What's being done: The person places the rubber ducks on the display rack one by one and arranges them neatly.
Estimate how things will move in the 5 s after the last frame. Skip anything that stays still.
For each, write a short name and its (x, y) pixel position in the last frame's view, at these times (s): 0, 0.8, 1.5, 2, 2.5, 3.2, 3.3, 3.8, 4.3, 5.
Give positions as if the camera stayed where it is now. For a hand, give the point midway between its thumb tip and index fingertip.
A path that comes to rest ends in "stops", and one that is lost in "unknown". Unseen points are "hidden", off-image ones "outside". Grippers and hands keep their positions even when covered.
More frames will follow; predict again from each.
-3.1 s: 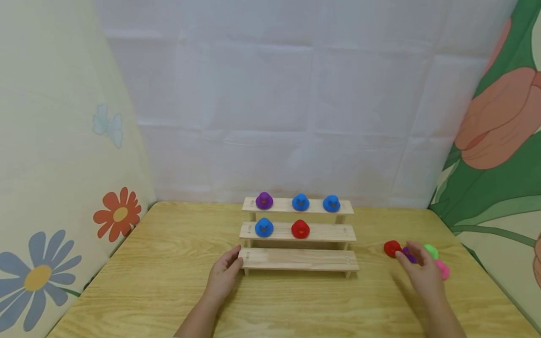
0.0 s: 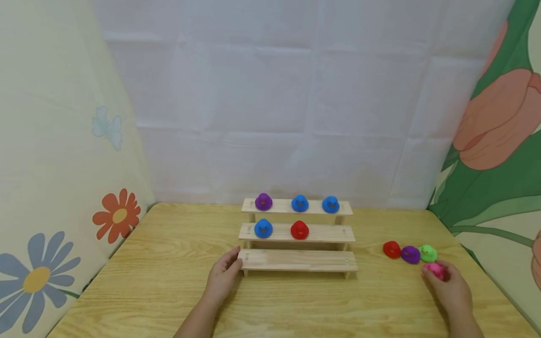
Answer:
pink rubber duck: hidden (432, 264) (401, 253) (388, 249) (375, 239) (354, 232) (351, 231) (341, 231) (332, 230) (333, 229)

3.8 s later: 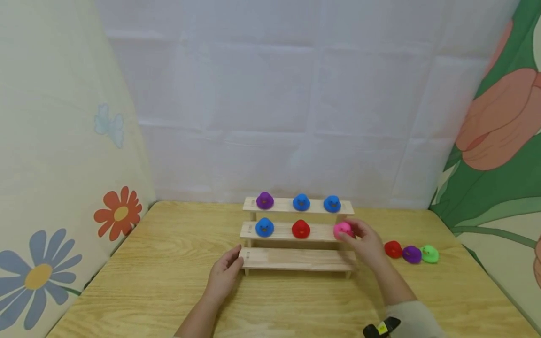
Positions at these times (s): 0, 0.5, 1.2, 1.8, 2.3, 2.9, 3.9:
right hand: (323, 225) (316, 223) (316, 224) (316, 224) (325, 225) (343, 228) (365, 237)

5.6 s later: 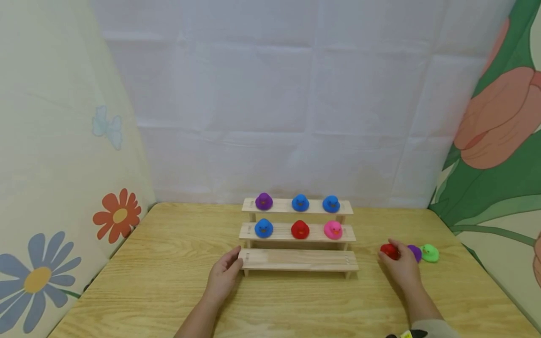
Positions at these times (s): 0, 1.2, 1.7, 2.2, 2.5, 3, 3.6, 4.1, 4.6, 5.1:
red rubber duck: hidden hidden hidden (380, 249) (375, 248) (364, 247) (345, 250) (328, 252) (310, 254) (293, 255)

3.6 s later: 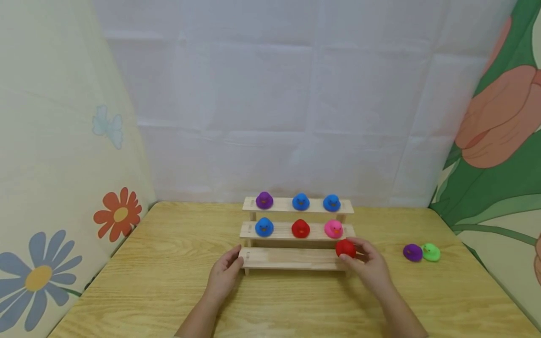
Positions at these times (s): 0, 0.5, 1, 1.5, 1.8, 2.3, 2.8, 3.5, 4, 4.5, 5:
red rubber duck: (346, 249) (329, 251) (311, 253) (294, 254) (285, 254) (275, 255) (267, 254) (263, 255) stops
right hand: (325, 244) (307, 247) (289, 248) (273, 249) (265, 250) (254, 250) (245, 250) (241, 252) (242, 252) (253, 250) (268, 250)

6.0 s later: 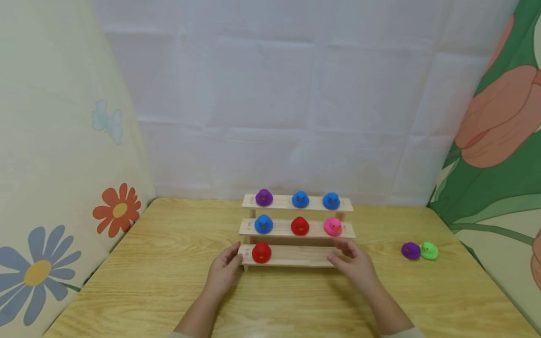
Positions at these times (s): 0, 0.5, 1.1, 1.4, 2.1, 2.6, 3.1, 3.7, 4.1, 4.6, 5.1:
purple rubber duck: (411, 251) (411, 251) (411, 251) (411, 251) (412, 250) (411, 249) (409, 249) (408, 250) (406, 249) (395, 247) (381, 246)
right hand: (312, 245) (338, 239) (365, 239) (375, 239) (388, 242) (388, 243) (386, 243) (385, 244) (384, 243) (373, 243) (361, 242)

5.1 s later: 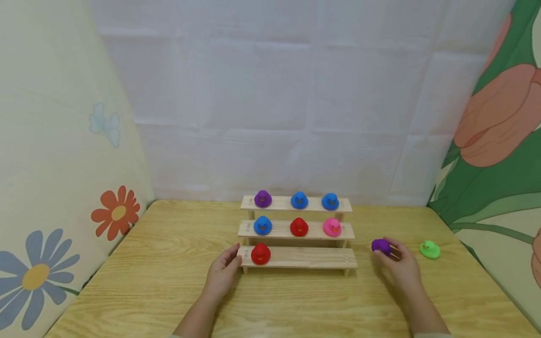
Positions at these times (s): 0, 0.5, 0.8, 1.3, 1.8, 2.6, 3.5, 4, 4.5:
purple rubber duck: (380, 247) (367, 247) (360, 248) (343, 251) (325, 252) (307, 255) (299, 255) stops
right hand: (361, 242) (348, 242) (340, 243) (323, 247) (304, 250) (286, 252) (277, 253) (278, 253) (281, 250)

